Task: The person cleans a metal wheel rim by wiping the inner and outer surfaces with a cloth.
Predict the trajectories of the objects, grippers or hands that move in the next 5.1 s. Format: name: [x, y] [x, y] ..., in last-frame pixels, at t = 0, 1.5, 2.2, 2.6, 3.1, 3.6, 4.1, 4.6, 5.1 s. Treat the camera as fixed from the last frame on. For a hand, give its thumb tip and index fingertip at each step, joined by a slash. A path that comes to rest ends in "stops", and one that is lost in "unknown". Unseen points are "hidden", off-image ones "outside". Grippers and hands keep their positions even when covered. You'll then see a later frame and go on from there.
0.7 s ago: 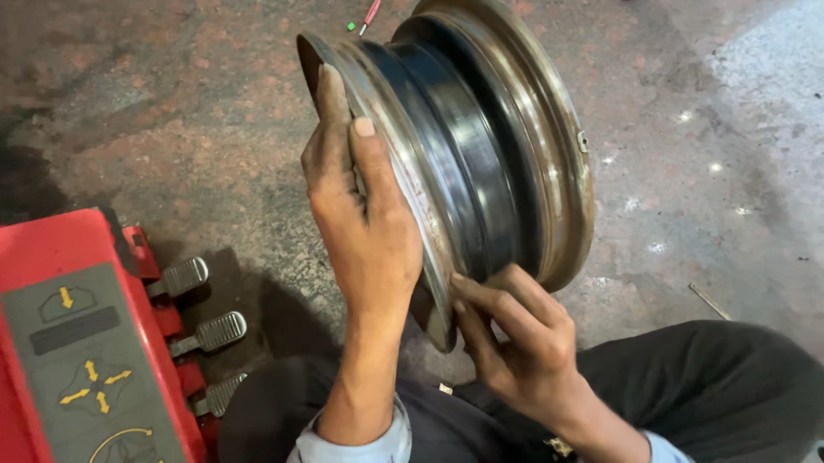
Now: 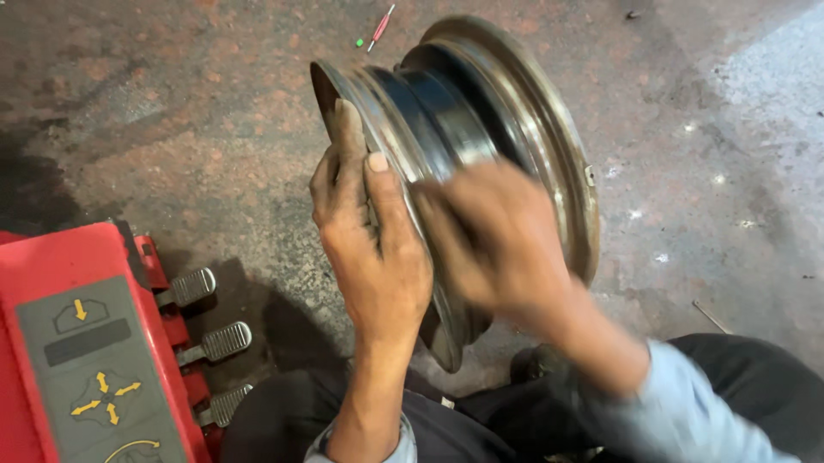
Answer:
metal wheel rim: [457, 177] [455, 180] [462, 181] [457, 190] [448, 189] [453, 193] [455, 187] [464, 205] [448, 193]
left hand: [374, 161]/[344, 108] [381, 175]/[349, 116] [398, 194]/[364, 135] [399, 201]/[363, 137] [373, 170]/[339, 111] [362, 161]/[333, 107] [389, 187]/[359, 134] [398, 204]/[366, 145] [383, 173]/[349, 117]
right hand: [429, 205]/[425, 187] [415, 176]/[413, 159] [443, 226]/[445, 222] [408, 157]/[414, 136] [449, 278]/[438, 258] [457, 302]/[438, 251] [438, 236]/[422, 189] [407, 147]/[399, 114] [399, 145]/[385, 119]

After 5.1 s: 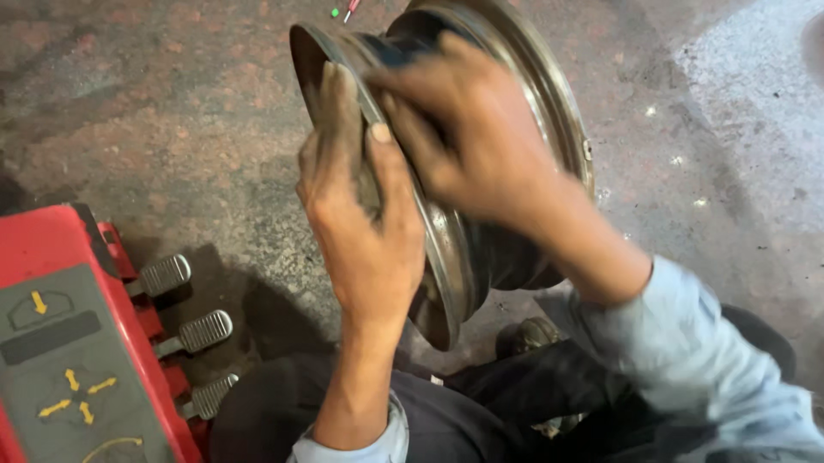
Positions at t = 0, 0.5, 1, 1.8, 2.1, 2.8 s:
metal wheel rim: [444, 165] [449, 149] [448, 158] [459, 197] [464, 184] [433, 148]
left hand: [379, 140]/[345, 80] [366, 99]/[333, 45] [372, 143]/[342, 82] [424, 228]/[388, 163] [419, 222]/[387, 152] [317, 62]/[299, 2]
right hand: [397, 112]/[383, 84] [439, 192]/[418, 143] [446, 227]/[424, 182] [421, 187]/[410, 122] [388, 101]/[375, 73] [437, 249]/[424, 205]

